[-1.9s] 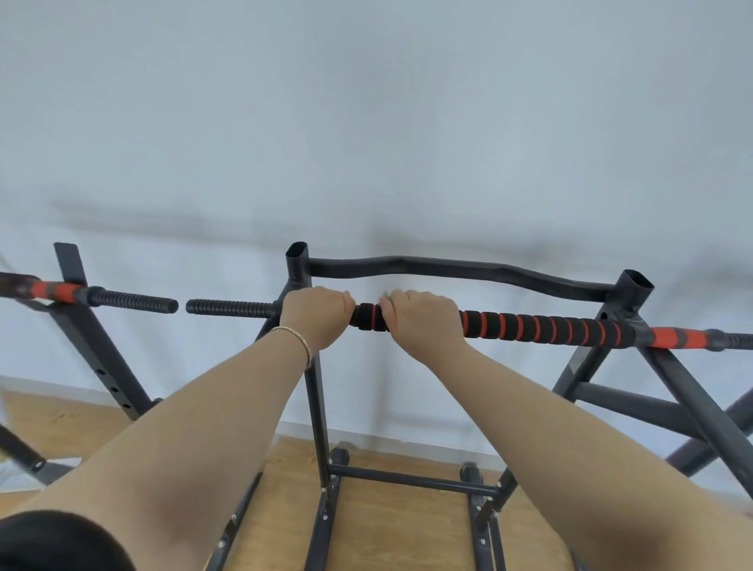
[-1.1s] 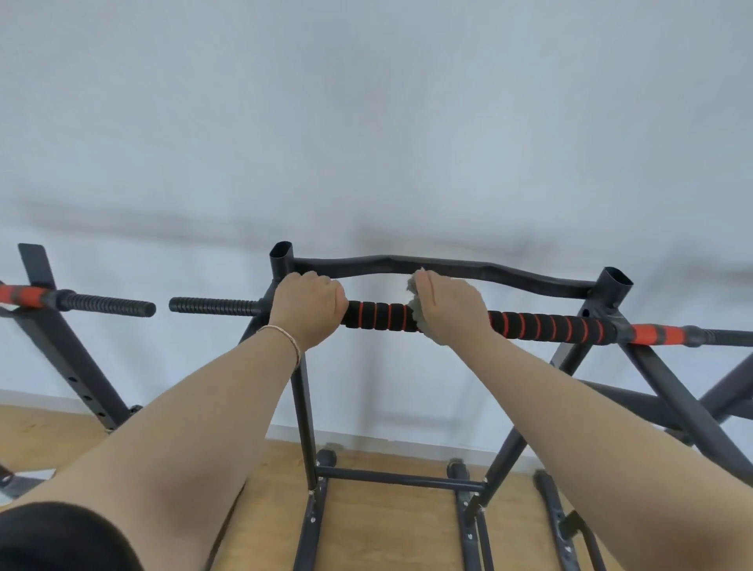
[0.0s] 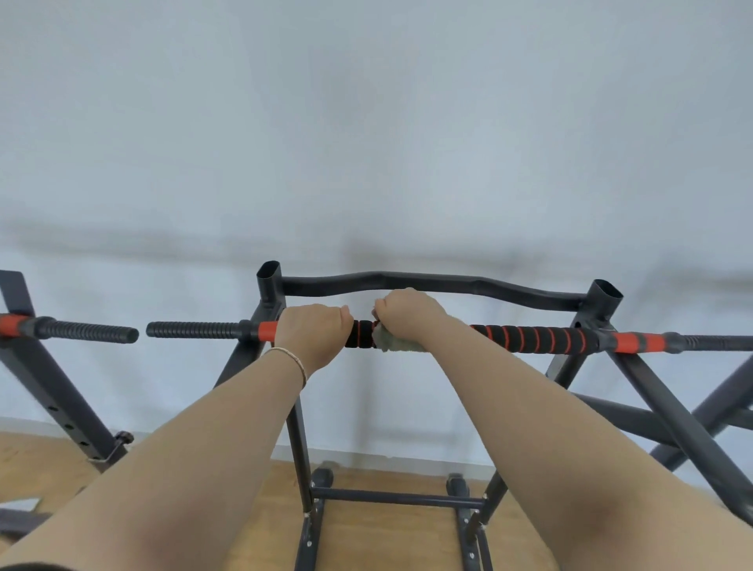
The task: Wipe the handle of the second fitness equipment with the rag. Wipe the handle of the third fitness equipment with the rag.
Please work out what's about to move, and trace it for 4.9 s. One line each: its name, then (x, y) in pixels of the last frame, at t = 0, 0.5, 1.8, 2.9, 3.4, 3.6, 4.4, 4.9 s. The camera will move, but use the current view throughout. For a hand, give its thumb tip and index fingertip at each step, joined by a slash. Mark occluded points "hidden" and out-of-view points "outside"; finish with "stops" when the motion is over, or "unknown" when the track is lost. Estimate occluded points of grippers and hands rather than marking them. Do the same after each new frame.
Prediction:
gray-green rag: (392, 338) (435, 338) (379, 336) outside outside outside outside outside
left hand: (328, 331)/(334, 322) (347, 324)/(353, 314) (363, 336)/(363, 346) outside outside outside outside outside
right hand: (386, 325)/(388, 320) (440, 325)/(447, 318) (379, 276)/(359, 299) outside outside outside outside outside/(8, 377)

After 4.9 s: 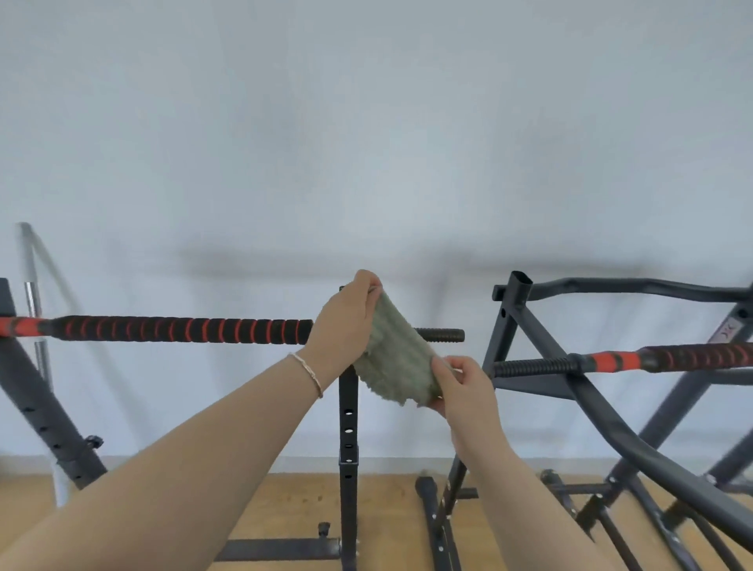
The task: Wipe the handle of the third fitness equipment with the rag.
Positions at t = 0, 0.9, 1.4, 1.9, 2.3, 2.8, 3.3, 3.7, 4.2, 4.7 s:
gray-green rag: (395, 354) (430, 344) (417, 346) (422, 346) (418, 348) (378, 326) (383, 345) (367, 322) (342, 314) (362, 311)
left hand: (371, 289)/(375, 294) (428, 294)/(421, 279) (384, 318)/(385, 311) (377, 322)/(368, 331) (350, 329)/(326, 328) (349, 328)/(329, 326) (337, 327)/(303, 327) (305, 324)/(307, 319) (286, 301)/(290, 296) (293, 313)/(292, 308)
right hand: (436, 362)/(435, 369) (439, 366)/(459, 365) (410, 345)/(420, 334) (408, 327)/(424, 337) (398, 328)/(418, 341) (371, 301)/(386, 320) (374, 314)/(385, 324) (368, 295)/(369, 306) (320, 317)/(351, 299) (336, 279)/(361, 298)

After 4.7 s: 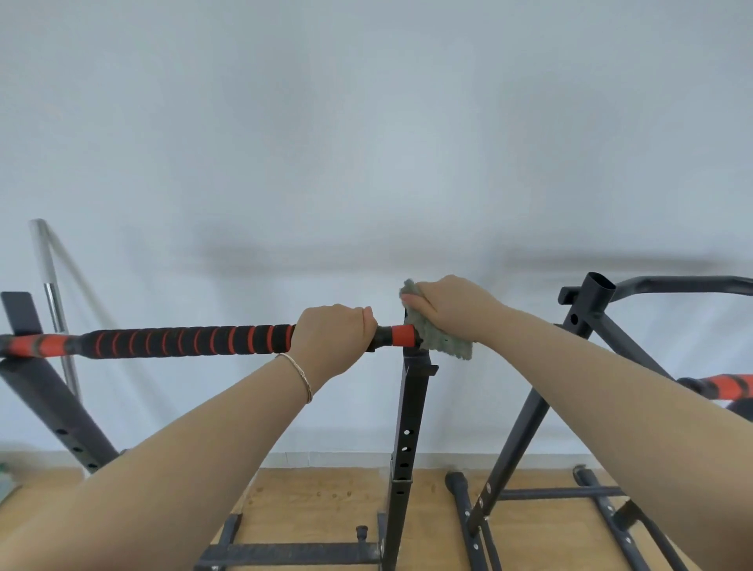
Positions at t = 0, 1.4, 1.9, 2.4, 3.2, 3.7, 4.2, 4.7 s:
gray-green rag: (433, 328) (336, 353) (331, 340) (355, 359) (330, 361) (329, 364) (292, 364) (300, 362)
left hand: (351, 330)/(352, 326) (287, 307)/(314, 308) (283, 319)/(289, 287) (368, 370)/(366, 327) (342, 343)/(323, 332) (347, 349)/(317, 347) (312, 344)/(288, 344) (322, 347)/(304, 343)
right hand: (403, 292)/(429, 312) (385, 314)/(368, 306) (378, 311)/(361, 312) (391, 347)/(383, 342) (396, 346)/(383, 344) (385, 348)/(385, 343) (381, 350)/(391, 345) (347, 360)/(356, 350)

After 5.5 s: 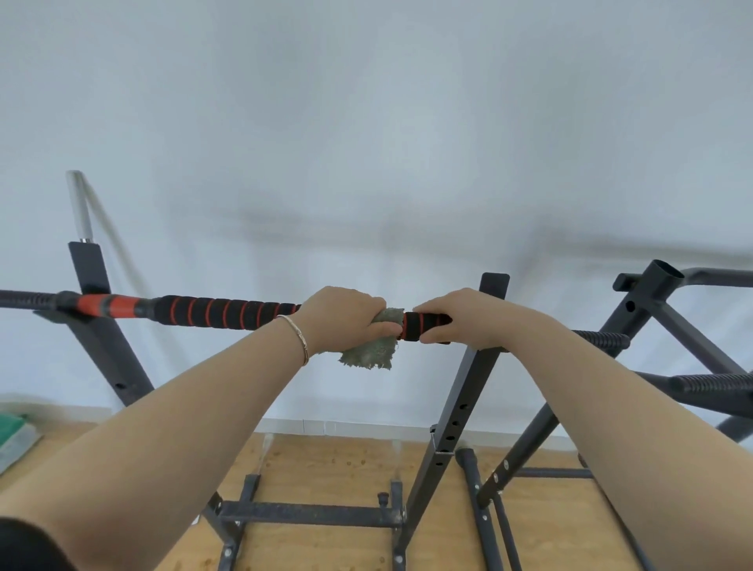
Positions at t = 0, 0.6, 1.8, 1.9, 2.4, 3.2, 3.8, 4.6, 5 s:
gray-green rag: (373, 341) (397, 332) (408, 312) (419, 309) (399, 315) (424, 315) (389, 330) (364, 343) (364, 327)
left hand: (397, 322)/(362, 323) (424, 338)/(408, 307) (421, 286)/(397, 289) (414, 295)/(401, 286) (408, 272)/(398, 275) (410, 288)/(393, 281) (344, 296)/(331, 321) (293, 306)/(317, 284) (292, 305)/(305, 290)
right hand: (421, 335)/(417, 324) (448, 327)/(439, 323) (453, 310)/(450, 309) (477, 295)/(467, 291) (429, 317)/(438, 312) (485, 294)/(467, 287) (389, 301)/(420, 325) (357, 276)/(376, 292) (367, 303)/(379, 293)

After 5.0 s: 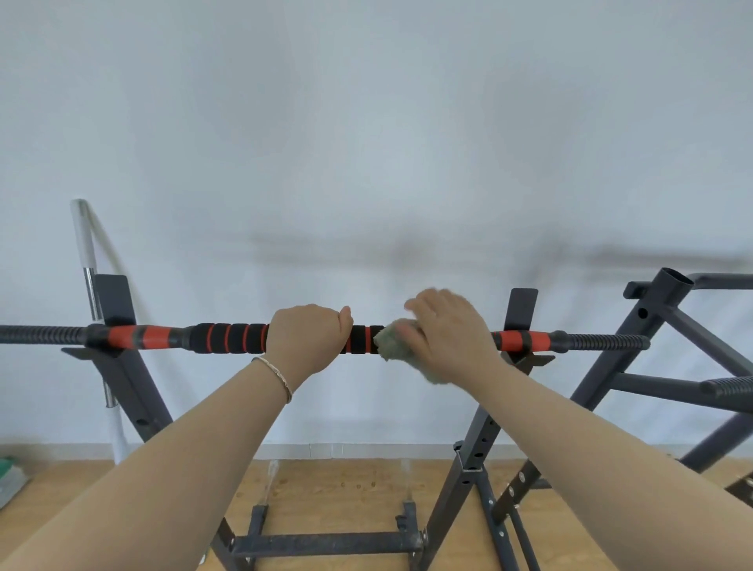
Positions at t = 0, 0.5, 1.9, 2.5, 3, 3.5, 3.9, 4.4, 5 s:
gray-green rag: (400, 347) (409, 358) (401, 355) (402, 356) (415, 355) (370, 335) (348, 330) (385, 367) (384, 368)
left hand: (323, 329)/(335, 313) (316, 333)/(321, 329) (314, 342)/(313, 341) (337, 320)/(312, 335) (321, 328)/(308, 348) (289, 328)/(284, 330) (278, 330)/(289, 326) (270, 348)/(279, 348) (280, 330)/(269, 346)
right hand: (402, 323)/(412, 313) (384, 316)/(407, 332) (395, 316)/(410, 346) (395, 327)/(409, 346) (392, 312)/(401, 329) (358, 285)/(373, 312) (340, 327)/(360, 331) (342, 318)/(361, 343) (346, 318)/(365, 341)

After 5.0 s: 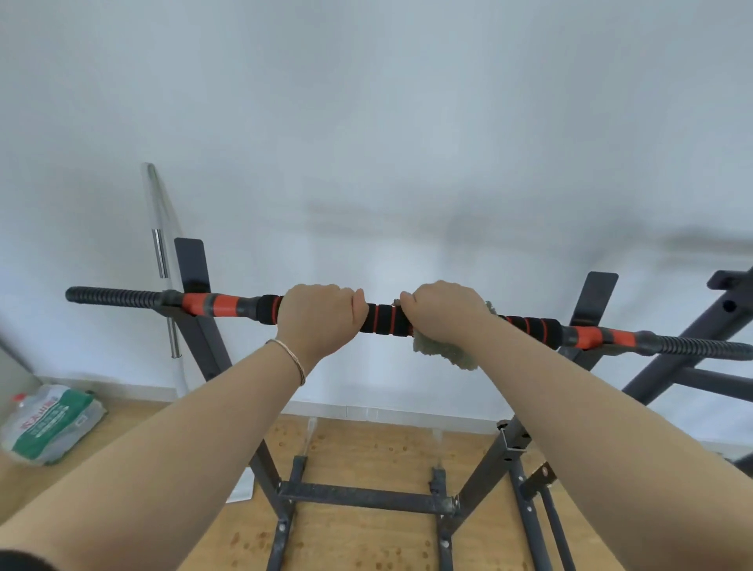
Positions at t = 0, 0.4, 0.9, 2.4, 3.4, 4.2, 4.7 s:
gray-green rag: (445, 345) (441, 314) (439, 316) (438, 313) (475, 318) (477, 323) (489, 326)
left hand: (343, 301)/(333, 315) (362, 294)/(344, 317) (348, 308)/(345, 308) (345, 303)/(347, 302) (449, 302)/(438, 304) (391, 286)/(397, 280) (456, 293)/(457, 301)
right hand: (408, 293)/(426, 317) (419, 293)/(430, 318) (421, 307)/(428, 321) (417, 294)/(425, 317) (503, 298)/(496, 289) (458, 316)/(470, 307) (500, 299)/(503, 299)

